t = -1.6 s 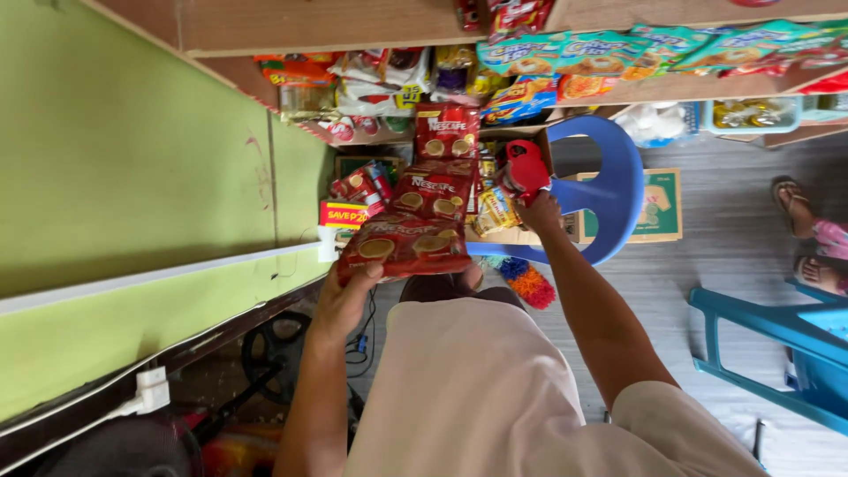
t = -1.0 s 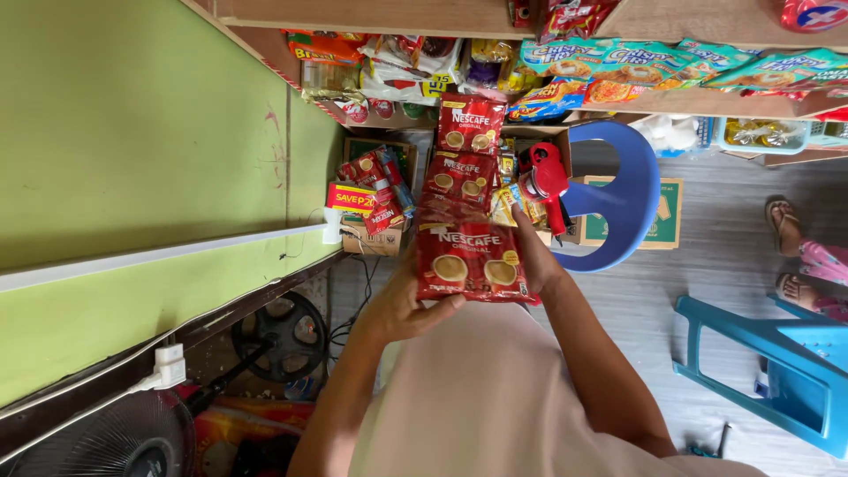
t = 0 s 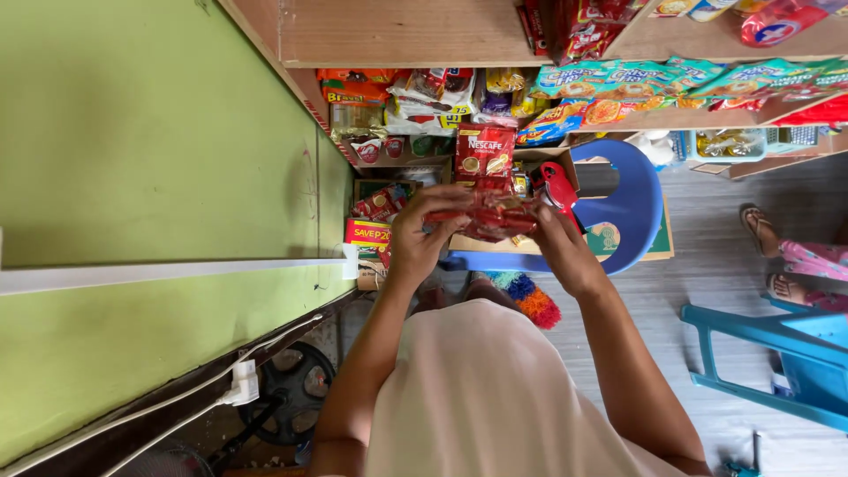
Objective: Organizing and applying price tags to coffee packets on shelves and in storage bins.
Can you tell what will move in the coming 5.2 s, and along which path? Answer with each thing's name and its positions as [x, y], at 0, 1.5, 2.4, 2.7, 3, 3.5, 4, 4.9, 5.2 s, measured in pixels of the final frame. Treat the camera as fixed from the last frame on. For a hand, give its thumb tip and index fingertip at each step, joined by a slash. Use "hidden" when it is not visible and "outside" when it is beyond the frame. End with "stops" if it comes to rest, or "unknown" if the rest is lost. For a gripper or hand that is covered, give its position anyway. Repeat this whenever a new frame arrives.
long strip of red Nescafe sachets: [486, 196] [458, 227] [486, 207] [469, 201] [468, 193] [483, 150] [413, 87] [464, 208] [453, 201]
left hand: [467, 219]/[461, 205] [439, 229]/[448, 212] [464, 242]/[457, 218] [446, 182]/[428, 153] [443, 147]/[410, 127] [458, 172]/[443, 142] [383, 90]/[347, 43] [434, 190]/[416, 160] [398, 217]/[413, 185]
right hand: [542, 213]/[522, 203] [467, 288]/[461, 274] [497, 234]/[493, 200] [513, 234]/[506, 209] [489, 220]/[497, 196] [533, 203]/[522, 168] [466, 235]/[469, 203] [523, 242]/[505, 206] [543, 246]/[500, 201]

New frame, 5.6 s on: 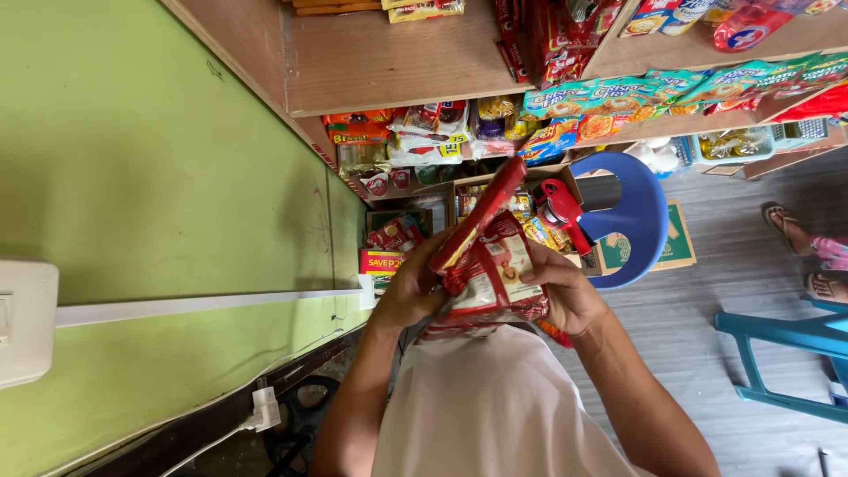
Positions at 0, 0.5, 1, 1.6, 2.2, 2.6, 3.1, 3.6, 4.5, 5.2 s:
long strip of red Nescafe sachets: [486, 261] [477, 258] [479, 271] [498, 266] [456, 245] [452, 253] [466, 249] [456, 250] [437, 213] [405, 35]
left hand: [441, 295]/[456, 235] [454, 264]/[456, 225] [431, 242]/[416, 211] [478, 291]/[477, 257] [437, 232]/[425, 218] [421, 224]/[393, 206] [438, 227]/[429, 205] [433, 248]/[426, 234] [462, 291]/[438, 252] [384, 48]/[394, 34]
right hand: [527, 282]/[495, 235] [510, 265]/[491, 235] [545, 320]/[519, 291] [599, 222]/[513, 205] [478, 273]/[482, 238] [476, 262]/[497, 224] [487, 246]/[507, 204] [505, 230]/[503, 212] [476, 209]/[462, 202] [445, 101]/[457, 69]

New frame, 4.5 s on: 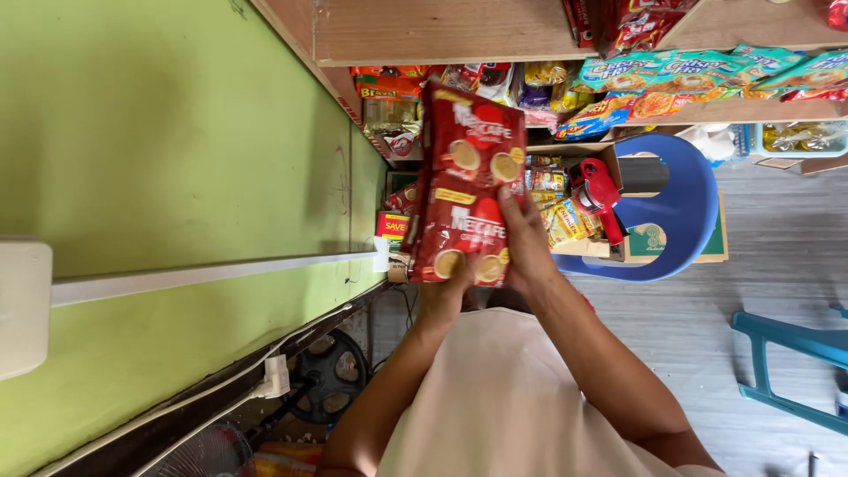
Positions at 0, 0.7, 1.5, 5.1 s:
long strip of red Nescafe sachets: [466, 186] outside hidden hidden
left hand: [484, 273]/[462, 228] outside outside unknown
right hand: [511, 186]/[494, 176] [488, 57]/[506, 20] [482, 38]/[498, 27] [483, 49]/[500, 33]

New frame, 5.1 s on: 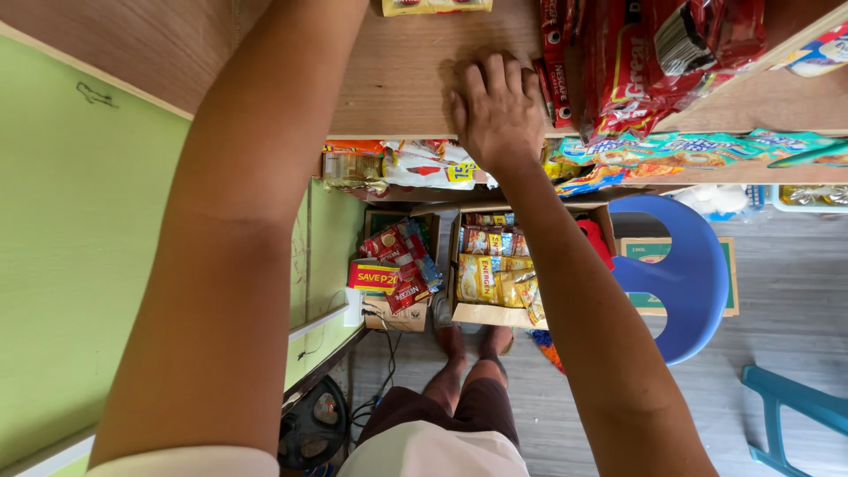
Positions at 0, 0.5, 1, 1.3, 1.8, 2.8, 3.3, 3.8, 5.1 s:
red and yellow SAVE P20 wrapper: [374, 277] [374, 277] [374, 277] [374, 277] [351, 290] [373, 278] [349, 268] [408, 305] [409, 237]
right hand: [453, 96]/[475, 76] [451, 99]/[470, 77] [439, 100]/[452, 63] [435, 112]/[434, 79] [411, 300]/[402, 284] [425, 359]/[418, 350] [421, 356]/[415, 348] [386, 308]/[388, 284] [390, 244]/[405, 245]

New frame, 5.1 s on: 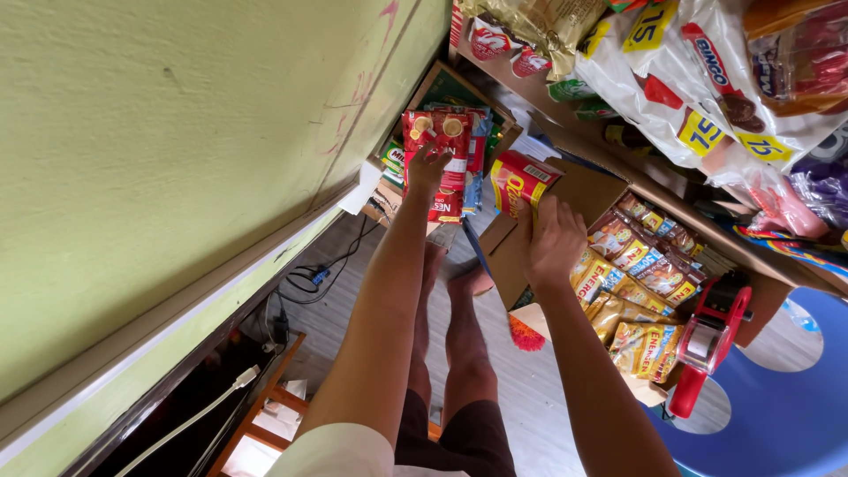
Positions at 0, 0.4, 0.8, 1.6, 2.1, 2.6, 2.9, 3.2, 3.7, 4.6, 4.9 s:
red and yellow SAVE P20 wrapper: [522, 183] [525, 182] [501, 184] [560, 404] [629, 448] [782, 294] [710, 256] [703, 253] [692, 238] [724, 267] [724, 267]
left hand: [451, 155]/[434, 139] [456, 154]/[452, 147] [462, 181]/[457, 166] [534, 387]/[547, 363] [584, 428]/[601, 391] [537, 380]/[547, 346] [506, 378]/[508, 342] [515, 393]/[516, 360] [527, 397]/[532, 363] [469, 267]/[465, 259] [455, 234]/[441, 228]
right hand: [523, 199]/[539, 214] [525, 199]/[541, 213] [510, 207]/[522, 208] [552, 387]/[581, 382] [622, 416]/[637, 391] [724, 291]/[734, 285] [699, 262]/[698, 254] [690, 257]/[695, 255] [678, 246]/[676, 242] [561, 284]/[584, 259] [529, 284]/[552, 256]

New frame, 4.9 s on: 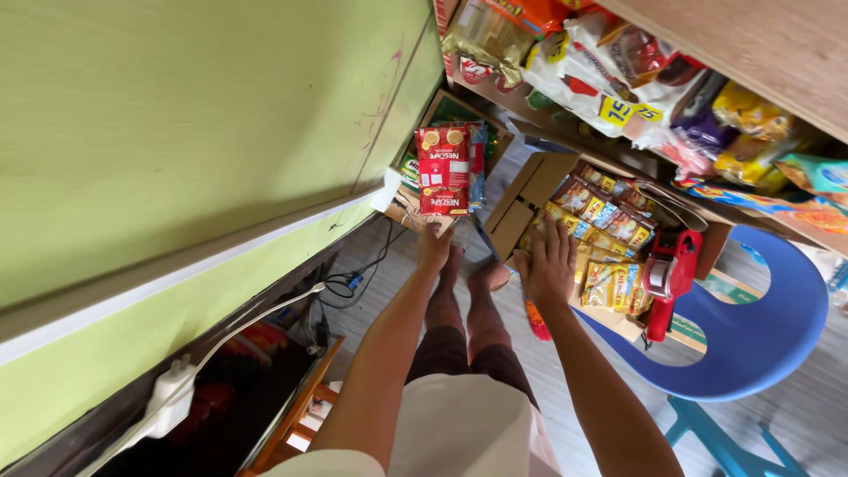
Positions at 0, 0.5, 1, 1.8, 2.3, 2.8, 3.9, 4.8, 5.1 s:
banded bundle of red Nescafe sachets: [444, 170] [444, 170] [430, 183] [457, 188] [552, 295] [594, 416] [642, 408] [658, 407] [656, 404]
left hand: [452, 227]/[439, 224] [446, 196]/[441, 170] [436, 182]/[436, 168] [461, 189]/[462, 181] [567, 334]/[560, 313] [555, 404]/[586, 388] [673, 474]/[686, 453] [656, 438]/[661, 429] [673, 476]/[686, 469]
right hand: [515, 251]/[531, 225] [510, 255]/[526, 230] [508, 255]/[525, 230] [502, 242]/[522, 217] [528, 322]/[541, 290] [579, 450]/[585, 384] [588, 437]/[616, 393] [587, 434]/[634, 403] [599, 413]/[617, 370]

